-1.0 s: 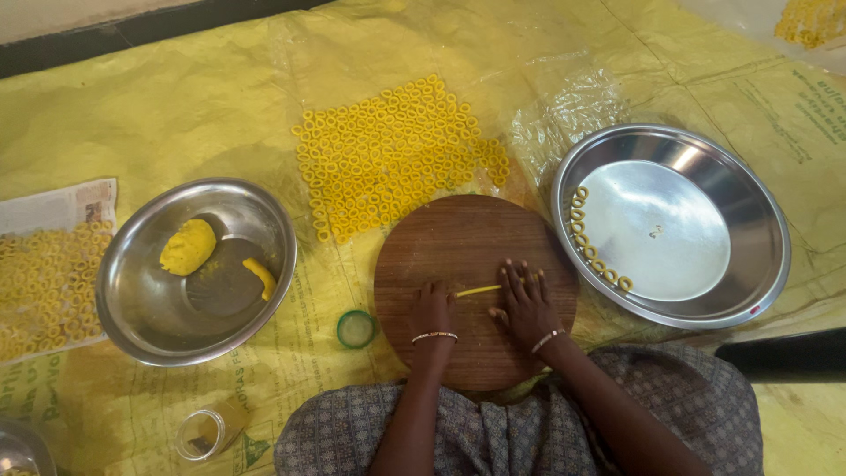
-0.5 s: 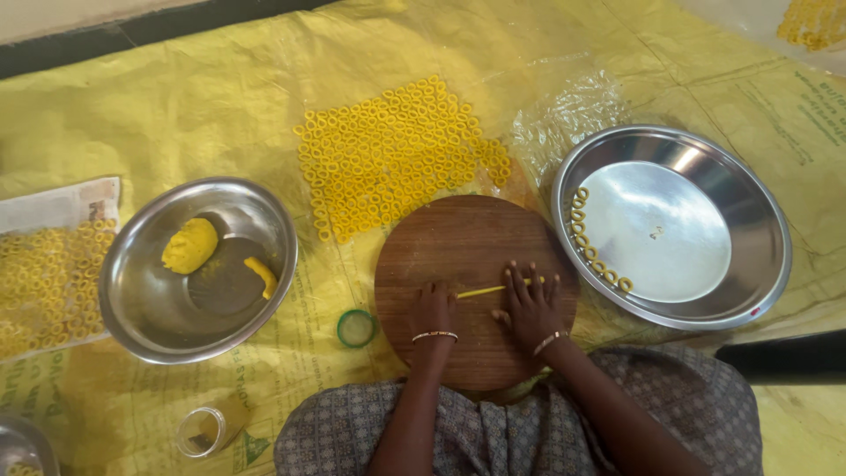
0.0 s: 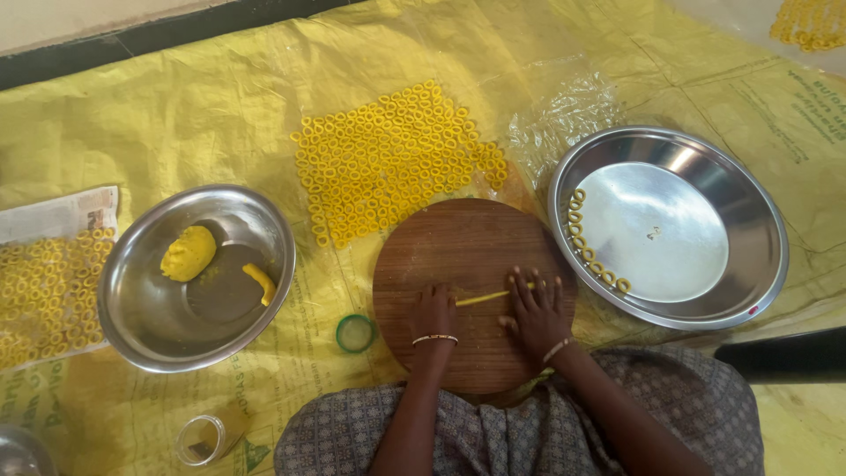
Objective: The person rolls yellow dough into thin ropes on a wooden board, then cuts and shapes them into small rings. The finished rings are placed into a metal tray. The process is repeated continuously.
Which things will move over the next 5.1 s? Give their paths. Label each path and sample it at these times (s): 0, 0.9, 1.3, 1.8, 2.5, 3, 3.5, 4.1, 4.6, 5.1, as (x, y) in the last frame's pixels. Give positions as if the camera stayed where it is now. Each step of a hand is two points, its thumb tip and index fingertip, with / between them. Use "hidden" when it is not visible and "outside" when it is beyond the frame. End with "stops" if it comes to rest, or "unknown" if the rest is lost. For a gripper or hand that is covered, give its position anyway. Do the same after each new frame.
yellow dough rope: (497, 295) (513, 286) (517, 285) (521, 283) (537, 279) stops
small yellow dough ring: hidden hidden hidden hidden (493, 304) (493, 307) (492, 306) (484, 298) (476, 295) (468, 293)
left hand: (453, 297)/(445, 289) (486, 293)/(482, 294) (490, 286)/(487, 297) (488, 291)/(488, 290) (492, 290)/(491, 292) (493, 292)/(493, 295) (495, 296)/(493, 296) (485, 299)/(480, 289) (480, 310)/(483, 293) (464, 285)/(465, 280)
right hand: (500, 318)/(512, 277) (493, 318)/(495, 299) (503, 314)/(498, 308) (510, 302)/(509, 291) (504, 300)/(499, 294) (502, 304)/(500, 294) (506, 306)/(505, 292) (502, 313)/(494, 289) (499, 313)/(499, 299) (495, 309)/(495, 296)

